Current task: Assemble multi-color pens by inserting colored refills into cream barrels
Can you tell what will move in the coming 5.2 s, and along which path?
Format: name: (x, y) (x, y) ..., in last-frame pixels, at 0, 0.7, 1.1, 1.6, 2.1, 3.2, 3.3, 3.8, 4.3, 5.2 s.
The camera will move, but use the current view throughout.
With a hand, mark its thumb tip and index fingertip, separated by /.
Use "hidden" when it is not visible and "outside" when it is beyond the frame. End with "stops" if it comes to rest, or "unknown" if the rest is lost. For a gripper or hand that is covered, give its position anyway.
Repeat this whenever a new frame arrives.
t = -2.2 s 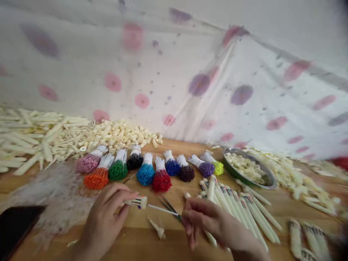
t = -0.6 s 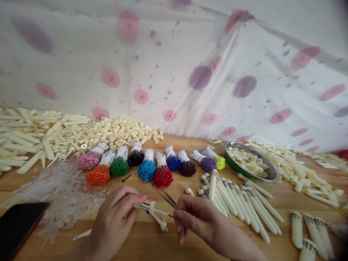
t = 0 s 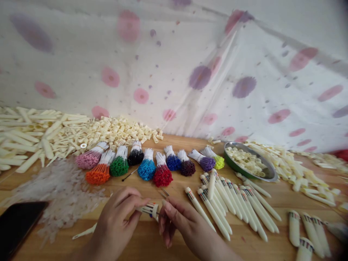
teal tweezers: (165, 194) (165, 194) (165, 194) (165, 194) (175, 205) (170, 207) (169, 208) (169, 211) stops
left hand: (133, 203)/(148, 205) (133, 202)/(146, 202) (136, 203)/(148, 206) (135, 205)/(148, 204) (138, 207)/(146, 203) (144, 213)/(147, 206) (144, 213)/(148, 206) (146, 213)/(150, 207) (145, 213)/(149, 208) (138, 210)/(149, 207)
right hand: (165, 202)/(161, 224) (167, 216)/(160, 216) (164, 216)/(154, 216) (163, 216)/(155, 214) (177, 215)/(177, 202) (180, 213)/(172, 204) (183, 214)/(171, 205) (182, 217)/(171, 207) (180, 216)/(171, 209) (180, 215)/(169, 216)

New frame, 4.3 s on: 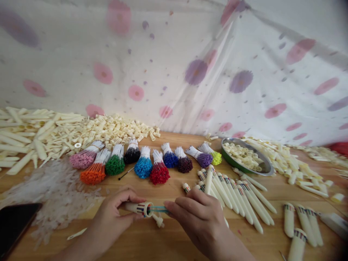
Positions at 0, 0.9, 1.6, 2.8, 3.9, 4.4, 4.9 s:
cream multi-color pen barrel: (136, 208) (139, 210) (131, 198) (134, 196) (134, 196) (137, 200) (139, 204)
teal tweezers: (162, 210) (162, 212) (172, 197) (173, 201) stops
white refill with purple tip: hidden hidden hidden hidden (200, 153) (169, 188) (166, 196)
left hand: (140, 212)/(144, 206) (133, 208)/(144, 205) (131, 197)/(135, 195) (137, 198)/(136, 193) (139, 199)/(137, 196) (138, 203)/(141, 197) (140, 206)/(143, 201)
right hand: (175, 214)/(166, 206) (174, 212)/(164, 214) (172, 197)/(174, 202) (197, 155)/(197, 153) (213, 158)/(209, 166) (188, 184)/(187, 190) (180, 192)/(177, 198)

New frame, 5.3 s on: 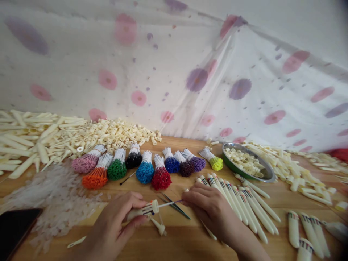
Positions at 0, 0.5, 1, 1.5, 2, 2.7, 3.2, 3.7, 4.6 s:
cream multi-color pen barrel: (142, 211) (143, 213) (146, 217) (142, 212) (139, 208) (139, 224) (140, 229) (141, 230) (140, 223)
teal tweezers: (176, 207) (176, 207) (176, 207) (168, 199) (178, 186) (180, 202) (169, 215) (169, 217) (168, 220)
white refill with purple tip: (170, 204) (167, 208) (165, 214) (163, 208) (157, 198) hidden hidden hidden hidden
left hand: (145, 215)/(146, 209) (144, 215)/(148, 210) (146, 219)/(150, 213) (144, 216)/(144, 210) (143, 208)/(142, 209) (147, 211)/(149, 224) (147, 217)/(149, 231) (147, 219)/(148, 234) (147, 230)/(146, 224)
right hand: (187, 198)/(183, 207) (184, 204)/(181, 212) (171, 213)/(173, 225) (172, 202)/(175, 201) (182, 190)/(177, 186) (193, 203)/(182, 198) (185, 219)/(172, 210) (184, 221)/(172, 213) (179, 219)/(170, 218)

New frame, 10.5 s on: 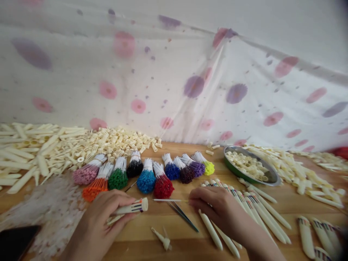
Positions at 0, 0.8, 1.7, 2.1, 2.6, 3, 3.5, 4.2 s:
cream multi-color pen barrel: (130, 208) (138, 218) (140, 223) (135, 216) (137, 226) (135, 216) (135, 212) (141, 228)
teal tweezers: (184, 216) (184, 216) hidden hidden hidden (177, 206) (181, 188) (164, 218)
white refill with yellow tip: (171, 200) (164, 215) (160, 220) (153, 207) hidden hidden hidden hidden
left hand: (135, 212)/(134, 205) (143, 218)/(143, 214) (143, 227)/(143, 219) (138, 219)/(141, 212) (142, 229)/(146, 223) (134, 215)/(138, 209) (136, 212)/(137, 209) (142, 226)/(143, 225)
right hand: (191, 200)/(193, 209) (182, 214)/(184, 224) (172, 205)/(169, 214) (174, 209)/(174, 203) (170, 227)/(158, 219) (176, 213)/(181, 205) (185, 193)/(179, 190) (178, 223)/(165, 216)

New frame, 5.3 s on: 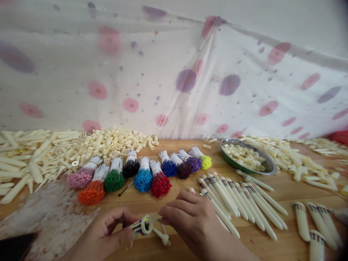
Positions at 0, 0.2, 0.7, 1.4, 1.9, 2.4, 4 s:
cream multi-color pen barrel: (136, 229) (136, 228) (134, 226) (133, 222) (130, 223) (131, 229) (63, 173)
teal tweezers: (157, 218) (158, 218) (157, 220) (154, 220) (155, 220) (154, 227) (172, 200)
left hand: (137, 228)/(137, 225) (137, 228)/(136, 224) (134, 233)/(133, 226) (129, 228)/(135, 220) (134, 227)/(131, 224) (134, 232)/(132, 226) (69, 174)/(61, 172)
right hand: (165, 219)/(160, 220) (165, 218)/(161, 223) (167, 221)/(160, 226) (171, 232)/(160, 219) (168, 227)/(159, 214) (167, 231)/(157, 223) (177, 203)/(177, 202)

